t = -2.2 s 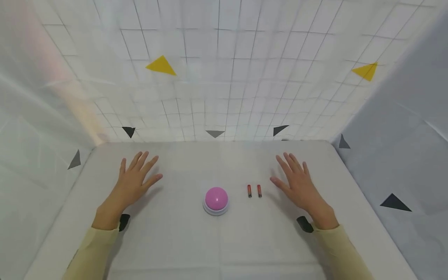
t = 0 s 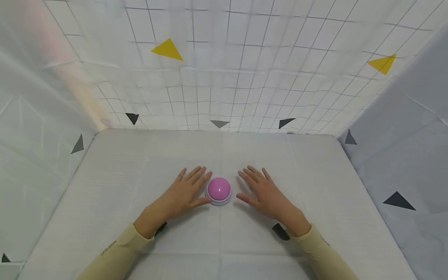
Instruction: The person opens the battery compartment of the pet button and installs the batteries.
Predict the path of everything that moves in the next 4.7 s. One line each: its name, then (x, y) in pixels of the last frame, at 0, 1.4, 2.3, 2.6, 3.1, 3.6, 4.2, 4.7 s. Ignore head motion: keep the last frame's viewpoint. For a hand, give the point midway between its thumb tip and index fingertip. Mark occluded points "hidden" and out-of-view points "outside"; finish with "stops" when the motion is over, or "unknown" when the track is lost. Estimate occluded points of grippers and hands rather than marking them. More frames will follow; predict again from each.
pink and white pet button: (219, 191) (219, 191) (224, 197) (224, 197) (225, 201) (227, 202) (225, 206) (225, 208)
left hand: (216, 187) (225, 197) (227, 203) (227, 205) stops
right hand: (243, 185) (230, 194) (229, 198) (229, 199) (230, 203) (231, 204) (228, 208) (228, 209)

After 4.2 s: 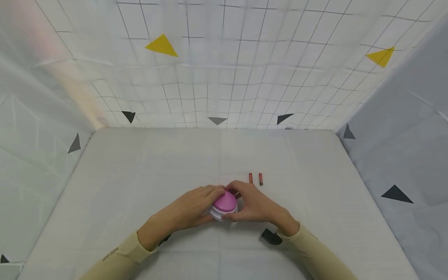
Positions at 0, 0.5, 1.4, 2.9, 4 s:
right hand: (227, 206) (227, 207) (229, 203) (223, 201) (228, 216)

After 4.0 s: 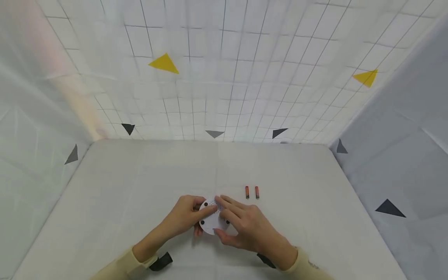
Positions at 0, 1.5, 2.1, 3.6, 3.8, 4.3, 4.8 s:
white battery cover: (211, 223) (211, 226) (213, 227) (212, 226) (224, 224) (214, 226) (214, 223)

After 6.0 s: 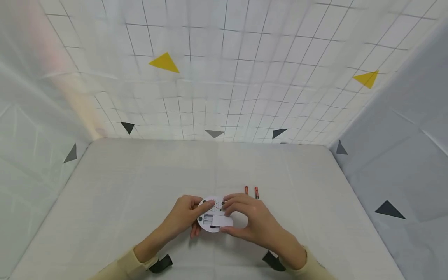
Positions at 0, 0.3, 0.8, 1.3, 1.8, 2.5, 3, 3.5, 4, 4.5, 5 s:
white battery cover: (223, 221) (233, 210) (247, 195) (255, 188) (264, 185) (269, 183) stops
right hand: (229, 224) (240, 214) (252, 199) (261, 192) (269, 187) (276, 186) (277, 186) (267, 185) (258, 188) (250, 192) (250, 194)

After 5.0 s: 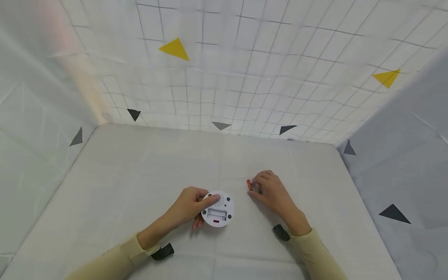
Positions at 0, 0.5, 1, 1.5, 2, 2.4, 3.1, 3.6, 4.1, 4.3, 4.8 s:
red and black battery: (250, 185) (249, 185) (249, 186) (247, 188) (241, 192) (235, 199) (228, 209) (222, 213) stops
right hand: (255, 190) (257, 189) (259, 188) (257, 191) (251, 197) (246, 201) (238, 212) (232, 216) (230, 216) (230, 217) (232, 208)

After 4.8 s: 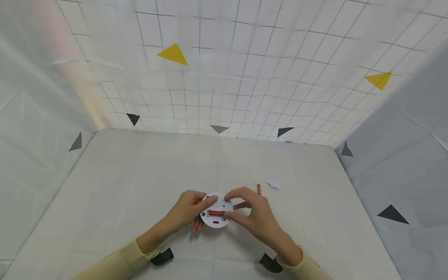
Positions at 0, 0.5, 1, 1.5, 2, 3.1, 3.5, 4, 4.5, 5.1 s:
red and black battery: (259, 189) (259, 189) (259, 189) (259, 189) (259, 189) (259, 189) (258, 191) (257, 192) (254, 193) (246, 192)
right hand: (229, 209) (229, 209) (229, 209) (231, 208) (244, 195) (263, 191) (263, 193) (261, 193) (259, 195) (250, 196)

